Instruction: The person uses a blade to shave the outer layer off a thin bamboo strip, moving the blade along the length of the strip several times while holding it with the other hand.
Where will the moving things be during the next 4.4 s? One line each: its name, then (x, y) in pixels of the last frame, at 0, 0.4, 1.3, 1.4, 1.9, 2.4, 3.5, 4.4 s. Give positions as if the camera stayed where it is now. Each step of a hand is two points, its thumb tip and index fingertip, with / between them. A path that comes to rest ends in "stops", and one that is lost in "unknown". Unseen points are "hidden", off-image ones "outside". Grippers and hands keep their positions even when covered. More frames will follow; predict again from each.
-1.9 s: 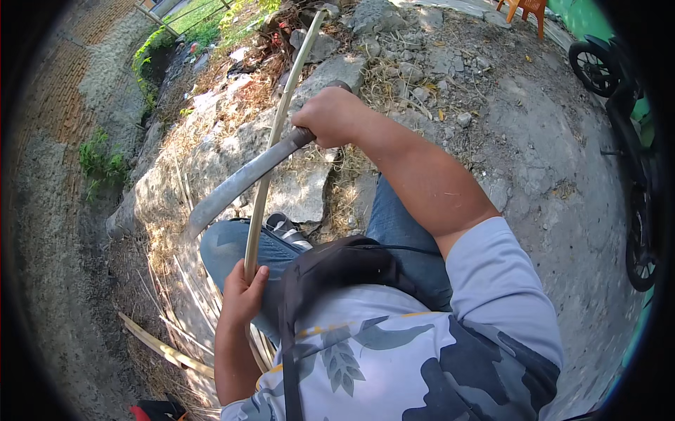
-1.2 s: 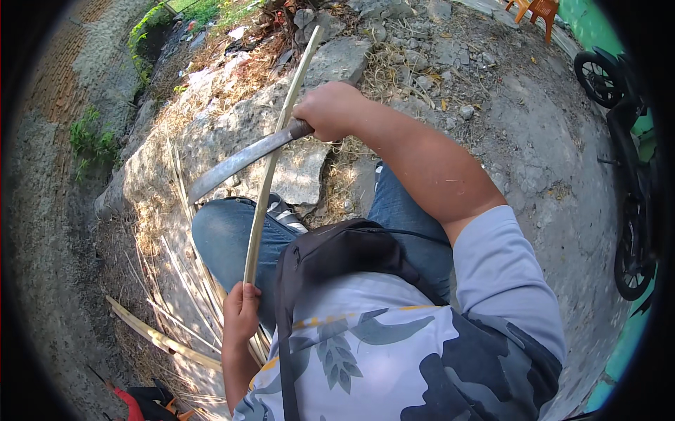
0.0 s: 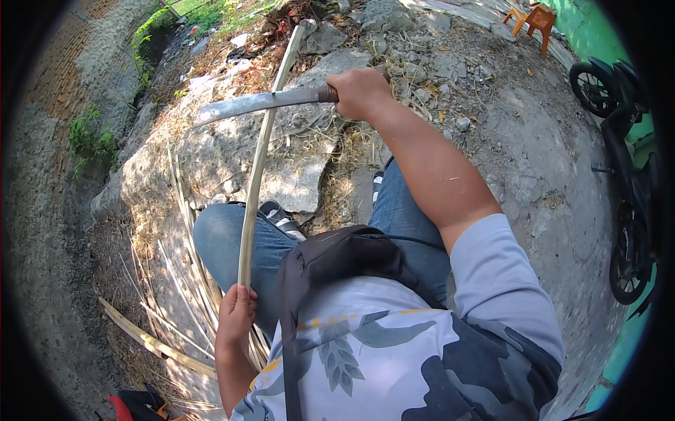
machete with wooden handle: (277, 99) (260, 143) (271, 151) (277, 117) (277, 108) (303, 64) (307, 80) (401, 38)
thin bamboo strip: (256, 176) (254, 176) (263, 178) (259, 175) (253, 171) (270, 173) (280, 174) (253, 166)
right hand: (344, 99)/(338, 94) (327, 128)/(319, 123) (335, 123)/(325, 121) (351, 100)/(340, 96) (347, 105)/(340, 102) (366, 83)/(362, 76) (372, 89)/(364, 84) (386, 65)/(394, 73)

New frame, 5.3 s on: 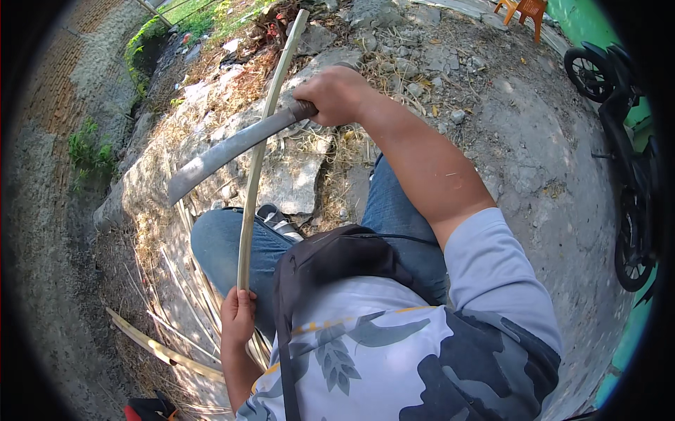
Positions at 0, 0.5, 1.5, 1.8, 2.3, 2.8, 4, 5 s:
machete with wooden handle: (251, 136) (286, 62) (281, 84) (275, 103) (282, 86) (298, 67) (281, 118) (332, 24)
thin bamboo strip: (254, 177) (261, 177) (266, 177) (267, 179) (268, 180) (269, 181) (278, 183) (249, 176)
right hand: (314, 109)/(309, 103) (337, 79)/(348, 72) (340, 93)/(342, 82) (337, 105)/(337, 92) (342, 90)/(343, 83) (359, 84)/(354, 75) (344, 105)/(332, 102) (358, 69)/(366, 61)

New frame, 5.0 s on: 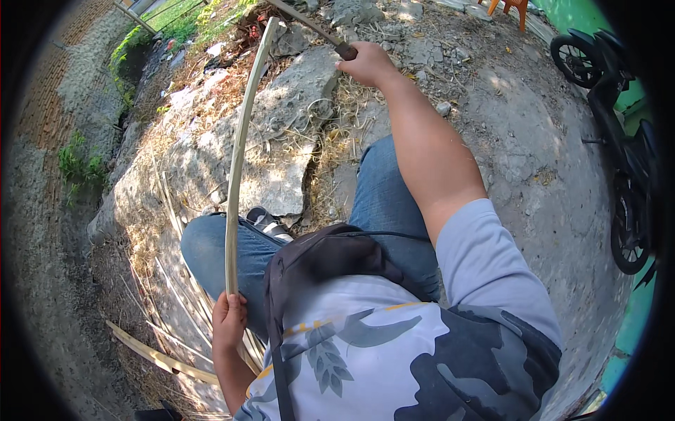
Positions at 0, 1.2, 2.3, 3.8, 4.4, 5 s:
machete with wooden handle: (309, 23) (248, 92) (209, 114) (196, 117) (220, 169) (219, 177)
thin bamboo strip: (234, 181) (238, 182) (253, 166) (233, 174) (215, 185) (216, 198)
left hand: (232, 292)/(241, 301) (236, 299)/(246, 303) (240, 255)/(242, 253) (226, 301)/(232, 313) (224, 296)/(235, 310) (225, 295)/(236, 310)
right hand: (337, 67)/(345, 58) (310, 95)/(312, 83) (263, 143)/(251, 119) (258, 125)/(254, 98) (280, 147)/(271, 139) (282, 152)/(272, 145)

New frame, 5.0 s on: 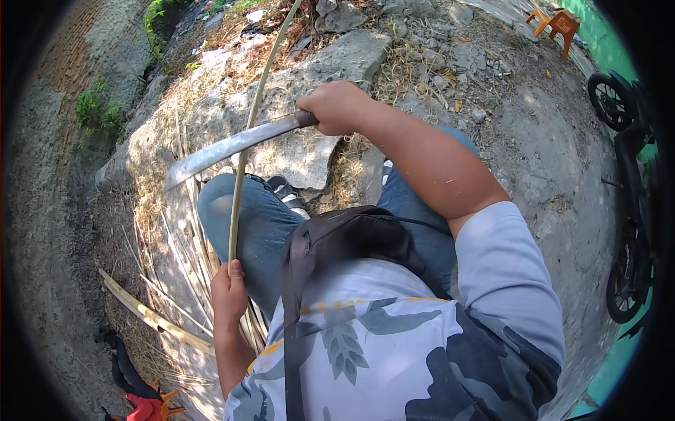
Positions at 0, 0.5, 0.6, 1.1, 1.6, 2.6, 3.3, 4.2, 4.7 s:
machete with wooden handle: (251, 137) (246, 159) (251, 157) (265, 96) (273, 77) (263, 125) (264, 108) (263, 130) (268, 104)
thin bamboo strip: (243, 158) (248, 149) (250, 147) (251, 145) (255, 147) (264, 147) (255, 145) (263, 146) (264, 144)
right hand: (322, 123)/(313, 115) (316, 137)/(306, 132) (322, 128)/(311, 124) (337, 108)/(330, 100) (337, 99)/(334, 91) (331, 117)/(324, 112) (334, 112)/(325, 106) (333, 120)/(323, 116) (341, 101)/(332, 95)

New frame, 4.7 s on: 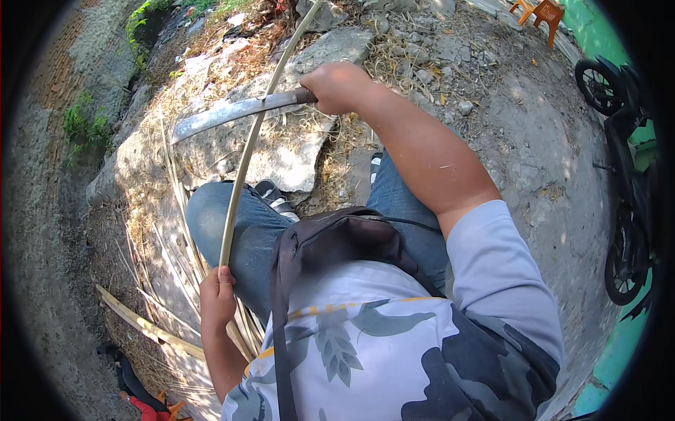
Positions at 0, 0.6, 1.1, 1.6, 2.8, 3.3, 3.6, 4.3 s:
machete with wooden handle: (251, 106) (253, 83) (236, 114) (273, 64) (263, 79) (270, 61) (347, 16) (239, 158)
right hand: (325, 100)/(315, 94) (328, 90)/(318, 84) (309, 113)/(303, 107) (343, 74)/(337, 68) (333, 87)/(324, 83) (344, 72)/(337, 66) (361, 57)/(364, 51) (312, 129)/(301, 126)

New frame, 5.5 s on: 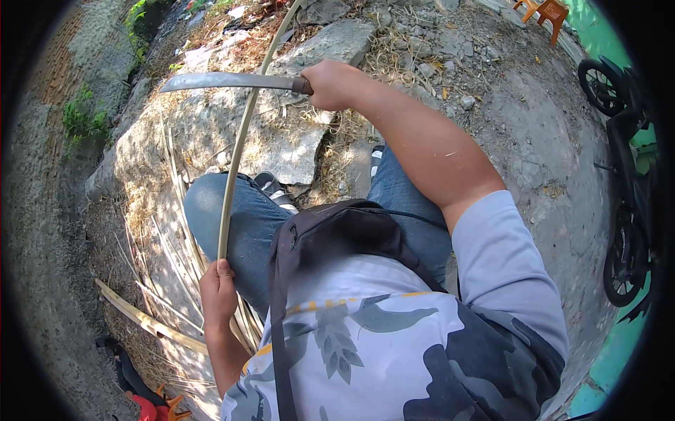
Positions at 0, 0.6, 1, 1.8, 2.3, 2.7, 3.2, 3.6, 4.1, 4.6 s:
machete with wooden handle: (248, 80) (238, 131) (227, 191) (225, 177) (220, 155) (222, 125) (217, 184) (283, 23) (220, 180) (260, 23)
thin bamboo strip: (242, 139) (234, 146) (228, 147) (227, 148) (221, 141) (236, 135) (225, 133) (251, 135) (241, 133) (231, 132)
left hand: (222, 259)/(230, 275) (222, 255)/(232, 273) (224, 257)/(232, 274) (222, 257)/(231, 273) (220, 256)/(231, 273) (223, 235)/(233, 254) (220, 233)/(233, 250) (228, 234)/(234, 250) unknown
right hand: (318, 94)/(314, 87) (309, 119)/(300, 113) (286, 144)/(277, 144) (289, 144)/(279, 144) (295, 132)/(286, 128) (304, 112)/(293, 107) (280, 145)/(273, 142) (325, 67)/(327, 62) (282, 143)/(272, 139) (327, 59)/(328, 53)

